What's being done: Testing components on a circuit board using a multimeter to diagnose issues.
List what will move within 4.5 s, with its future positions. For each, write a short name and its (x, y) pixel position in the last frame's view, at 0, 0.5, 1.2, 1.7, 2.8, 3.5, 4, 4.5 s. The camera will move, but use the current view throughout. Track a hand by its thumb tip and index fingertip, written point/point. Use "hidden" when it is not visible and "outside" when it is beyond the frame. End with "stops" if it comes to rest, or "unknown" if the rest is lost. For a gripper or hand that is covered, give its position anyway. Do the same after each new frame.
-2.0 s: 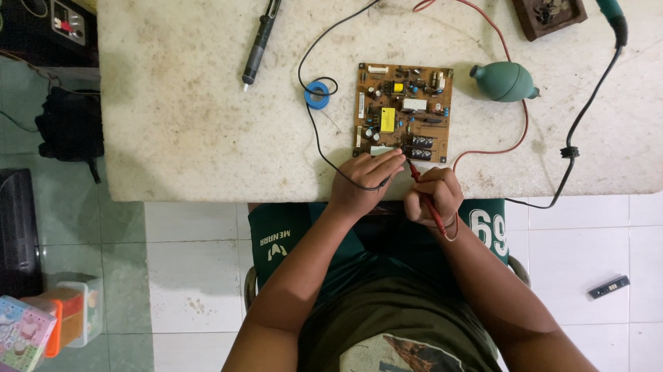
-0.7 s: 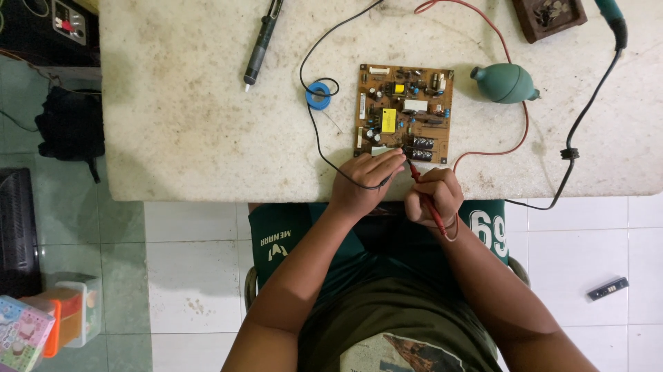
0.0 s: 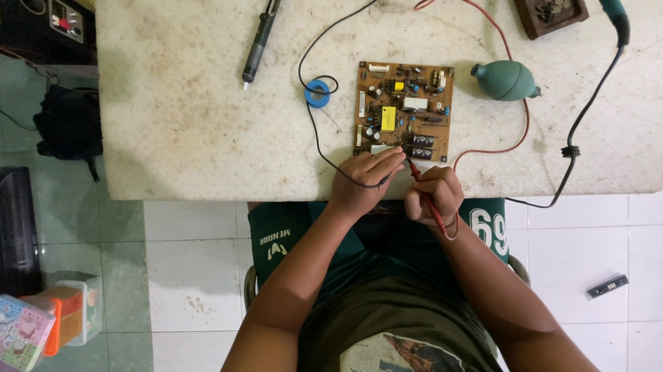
red multimeter probe: (427, 196) (433, 194) (465, 135) (463, 135) stops
black multimeter probe: (386, 178) (387, 177) (387, 177) (384, 178) (383, 162) stops
left hand: (400, 162)/(408, 155) (400, 162)/(409, 155) (400, 162)/(407, 156) (397, 161)/(403, 154) (397, 147)/(400, 143) stops
right hand: (421, 183)/(417, 188) (430, 181)/(425, 185) (449, 135)/(458, 136) (446, 134)/(454, 134) stops

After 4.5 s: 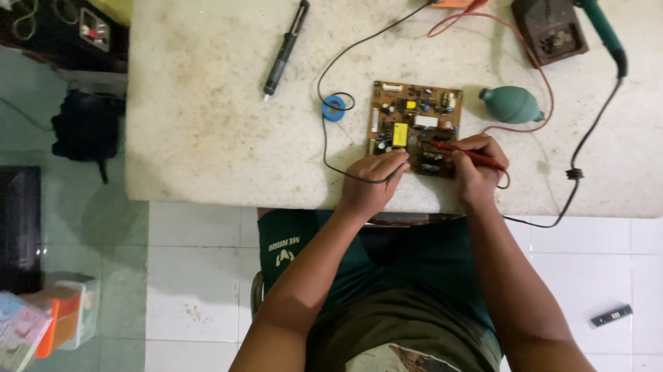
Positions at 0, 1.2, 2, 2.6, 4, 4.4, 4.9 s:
left hand: (407, 162)/(409, 157) (413, 169)/(414, 166) stops

